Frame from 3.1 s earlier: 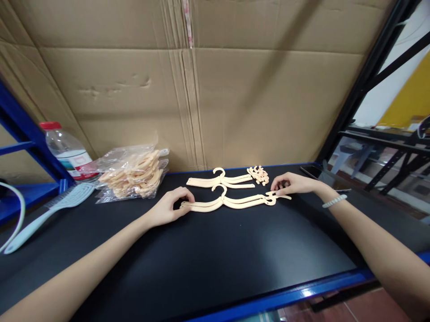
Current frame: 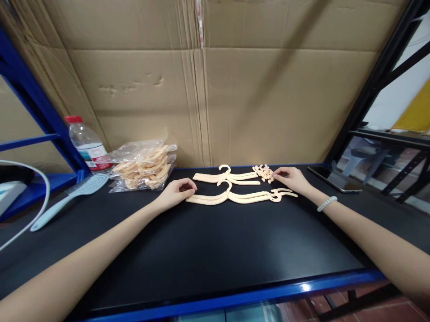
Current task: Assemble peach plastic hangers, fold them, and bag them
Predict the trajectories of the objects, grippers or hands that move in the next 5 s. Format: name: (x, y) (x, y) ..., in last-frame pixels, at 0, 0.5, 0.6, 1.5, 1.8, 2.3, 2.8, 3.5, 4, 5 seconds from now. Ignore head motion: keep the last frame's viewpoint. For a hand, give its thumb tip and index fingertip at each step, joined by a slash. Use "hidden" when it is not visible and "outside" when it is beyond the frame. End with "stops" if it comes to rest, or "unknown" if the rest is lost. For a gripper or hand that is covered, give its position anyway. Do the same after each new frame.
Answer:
peach plastic hanger: (226, 180) (226, 180) (226, 180) (226, 159) (224, 172) (216, 163) (217, 165) (223, 173) (222, 174) (225, 178)
small peach hook clip: hidden hidden hidden hidden hidden (267, 170) (266, 160) (270, 166) (275, 165) (268, 172)
left hand: (197, 191)/(196, 192) (196, 188)/(196, 186) (197, 185)/(197, 181) (199, 177)/(201, 175) (197, 183)/(197, 181) (196, 181)/(195, 180) (196, 182)/(195, 181) (200, 185)/(198, 184) (200, 185)/(198, 183) (196, 185)/(198, 184)
right hand: (273, 175)/(272, 177) (270, 174)/(269, 176) (266, 176)/(265, 177) (259, 172)/(259, 172) (270, 165)/(267, 166) (265, 171)/(260, 171) (276, 153)/(272, 153) (262, 171)/(263, 164) (267, 167)/(267, 168) (262, 184)/(267, 183)

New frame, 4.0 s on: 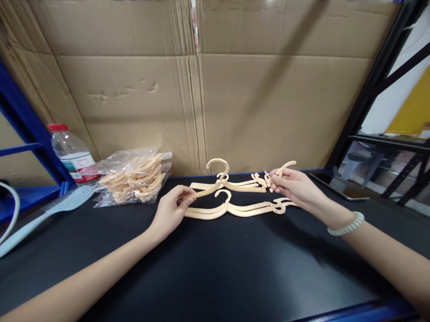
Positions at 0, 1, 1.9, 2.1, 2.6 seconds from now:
peach plastic hanger: (221, 184) (224, 189) (223, 189) (224, 199) (226, 214)
small peach hook clip: (278, 174) (272, 183) (280, 178) (281, 187) (282, 212)
right hand: (270, 177)/(270, 177) (265, 196)/(271, 194) (280, 170)/(276, 171) (284, 184)/(280, 183) (286, 211)/(284, 210)

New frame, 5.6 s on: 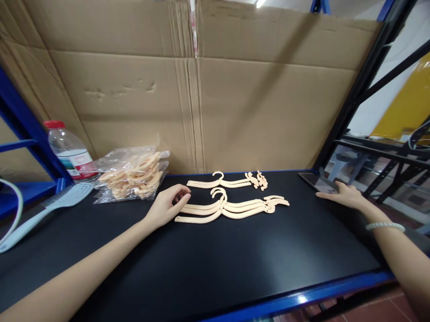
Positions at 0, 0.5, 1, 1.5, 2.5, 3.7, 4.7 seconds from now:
peach plastic hanger: (220, 184) (218, 183) (219, 179) (210, 183) (210, 192) (211, 185) (216, 190)
small peach hook clip: hidden hidden (259, 171) (246, 172) (260, 176) (264, 174) (272, 185)
left hand: (189, 196)/(189, 195) (200, 188)/(203, 184) (200, 182)/(202, 183) (192, 197)/(196, 194) (195, 202)/(198, 201) (199, 203)/(201, 199) (193, 204)/(194, 204)
right hand: (317, 186)/(333, 179) (256, 182)/(253, 181) (254, 166)/(252, 169) (256, 175)/(254, 172) (255, 189)/(255, 191) (251, 186)/(257, 187) (275, 184)/(269, 183)

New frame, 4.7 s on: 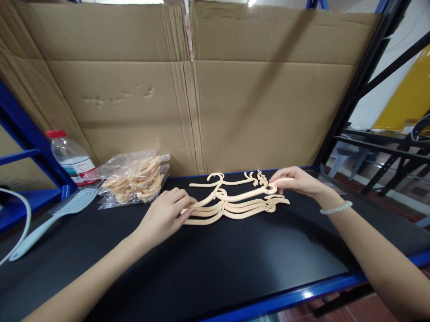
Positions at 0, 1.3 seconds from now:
peach plastic hanger: (217, 193) (224, 220)
small peach hook clip: (272, 187) (273, 212)
left hand: (195, 208)/(197, 207) (206, 228)/(214, 226)
right hand: (275, 186)/(270, 184) (316, 188)/(332, 172)

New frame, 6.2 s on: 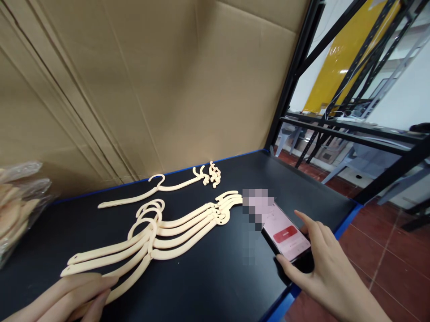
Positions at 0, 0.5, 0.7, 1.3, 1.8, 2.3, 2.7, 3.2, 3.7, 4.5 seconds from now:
peach plastic hanger: hidden hidden hidden (143, 266) (152, 242) stops
peach plastic hanger: (158, 188) (158, 188) (158, 188) (158, 188) (158, 188) (158, 188) (158, 188) (157, 188) (155, 214) (134, 212)
black smartphone: (281, 230) (282, 207) (277, 192) (259, 165) (261, 167) stops
right hand: (281, 252)/(295, 213) (284, 221)/(297, 194) (279, 203)/(290, 180) (261, 173)/(271, 159) (171, 288)/(169, 230) (166, 267)/(175, 214) (177, 218)/(175, 193) (182, 185)/(180, 188) (181, 208)/(181, 208) (216, 180)/(210, 180)

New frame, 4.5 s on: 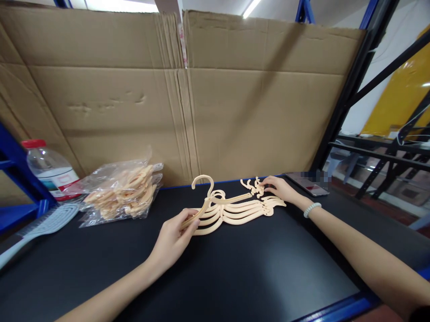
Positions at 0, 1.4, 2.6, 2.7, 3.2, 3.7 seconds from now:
peach plastic hanger: (209, 199) (209, 204) (216, 210) (216, 212) (213, 203) (207, 191)
left hand: (199, 221)/(202, 217) (200, 219)/(204, 218) (200, 223)/(203, 221) (199, 224)/(202, 221) (200, 222)/(205, 217) (191, 210)/(191, 209)
right hand: (265, 188)/(260, 188) (257, 193)/(257, 187) (252, 200)/(255, 204) (252, 200)/(256, 204) (251, 199)/(257, 200) (266, 179)/(261, 182)

